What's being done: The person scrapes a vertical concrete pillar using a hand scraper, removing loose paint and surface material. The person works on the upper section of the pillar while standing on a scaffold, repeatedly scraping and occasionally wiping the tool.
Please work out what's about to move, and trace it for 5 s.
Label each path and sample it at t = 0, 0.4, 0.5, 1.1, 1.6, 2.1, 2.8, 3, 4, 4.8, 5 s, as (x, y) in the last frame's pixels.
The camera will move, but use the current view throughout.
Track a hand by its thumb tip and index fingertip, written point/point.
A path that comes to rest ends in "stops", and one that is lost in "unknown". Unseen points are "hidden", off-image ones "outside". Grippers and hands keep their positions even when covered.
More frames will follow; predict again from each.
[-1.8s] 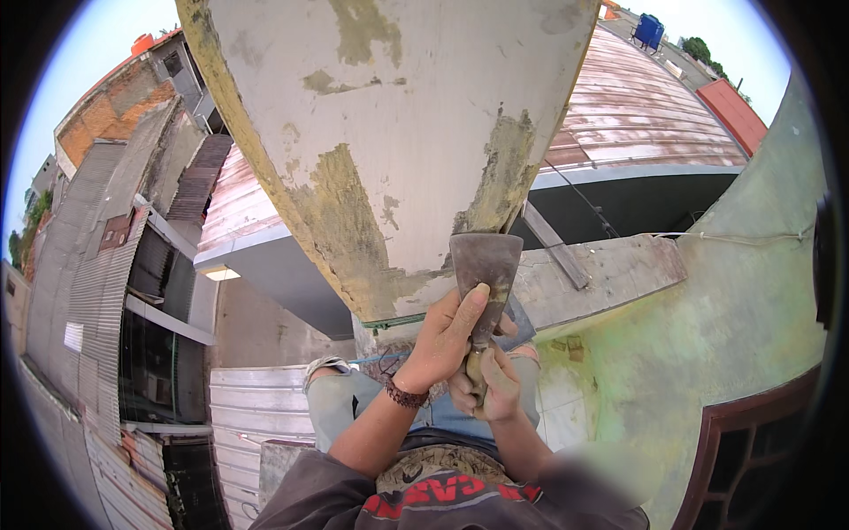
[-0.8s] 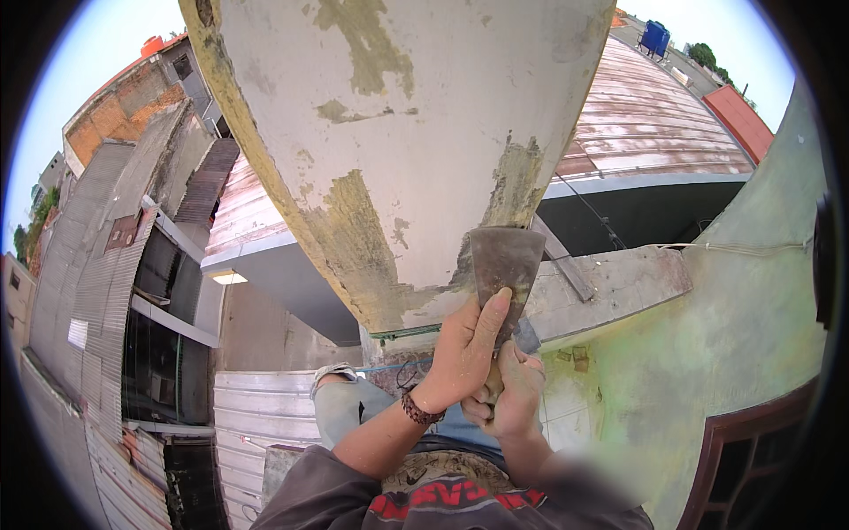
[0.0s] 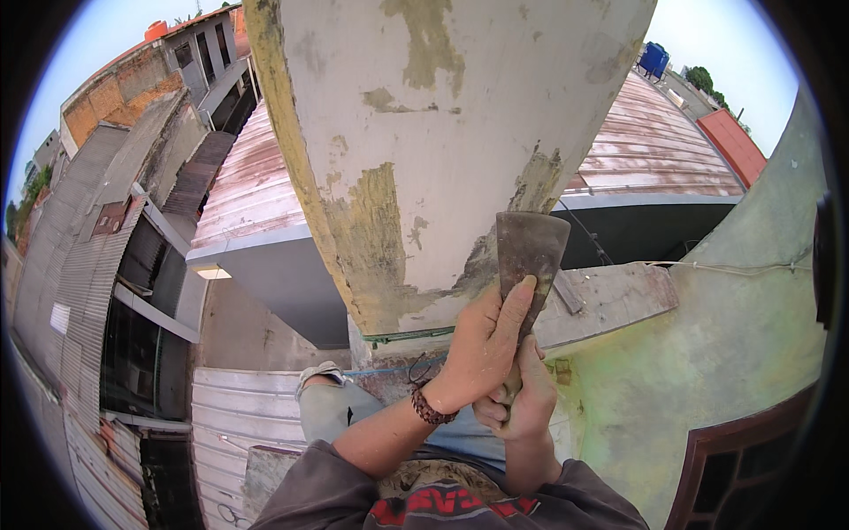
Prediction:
metal hand scraper: (525, 285) (528, 287) (518, 299) (542, 287) (558, 272) (510, 334) (518, 295) (513, 299) (535, 305) (560, 301) (541, 303)
left hand: (520, 295)/(525, 303) (525, 294)/(532, 308) (518, 307)/(530, 322) (538, 302)/(546, 312) (550, 299)/(556, 300) (499, 319)/(505, 332) (544, 350)/(532, 310) (543, 353)/(525, 324) (568, 344)/(551, 327) (592, 331)/(570, 320) (576, 341)/(556, 323)
right hand: (529, 341)/(497, 359) (535, 341)/(500, 358) (534, 346)/(497, 364) (551, 338)/(518, 355) (569, 325)/(524, 352) (501, 377)/(486, 374) (534, 339)/(494, 374) (531, 345)/(495, 383) (561, 346)/(525, 377) (570, 361)/(539, 358) (554, 370)/(526, 350)

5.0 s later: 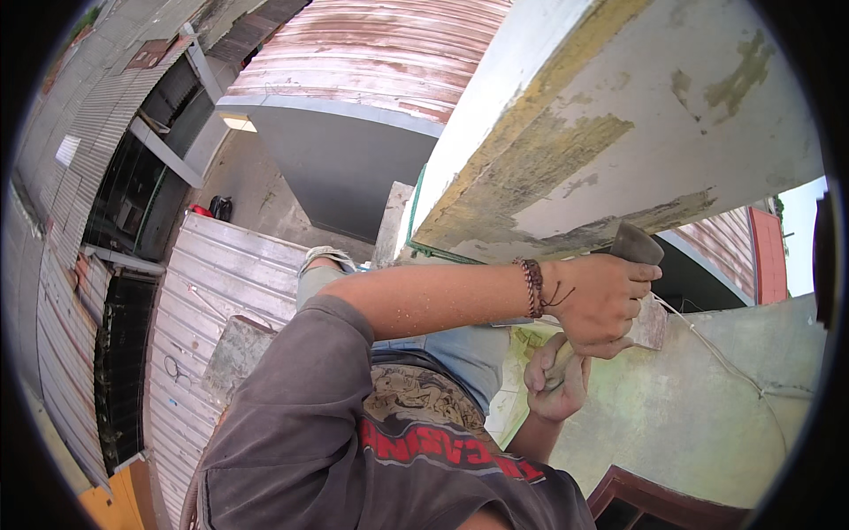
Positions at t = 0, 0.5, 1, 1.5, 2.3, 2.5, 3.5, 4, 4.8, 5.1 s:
metal hand scraper: (604, 291) (625, 282) (630, 280) (629, 282) (659, 274) (650, 282) (654, 272) (576, 282) (580, 290) (580, 287)
left hand: (617, 340)/(608, 315) (635, 334)/(628, 307) (649, 326)/(631, 307) (645, 328)/(633, 307) (666, 327)/(652, 300) (661, 331)/(649, 305) (663, 323)/(651, 297) (585, 327)/(574, 306) (596, 332)/(579, 311) (594, 326)/(580, 308)
right hand: (586, 355)/(571, 326) (597, 343)/(591, 329) (600, 340)/(586, 327) (601, 344)/(586, 325) (624, 337)/(609, 322) (619, 338)/(605, 323) (619, 332)/(604, 315) (546, 330)/(533, 314) (559, 339)/(537, 324) (558, 335)/(536, 322)

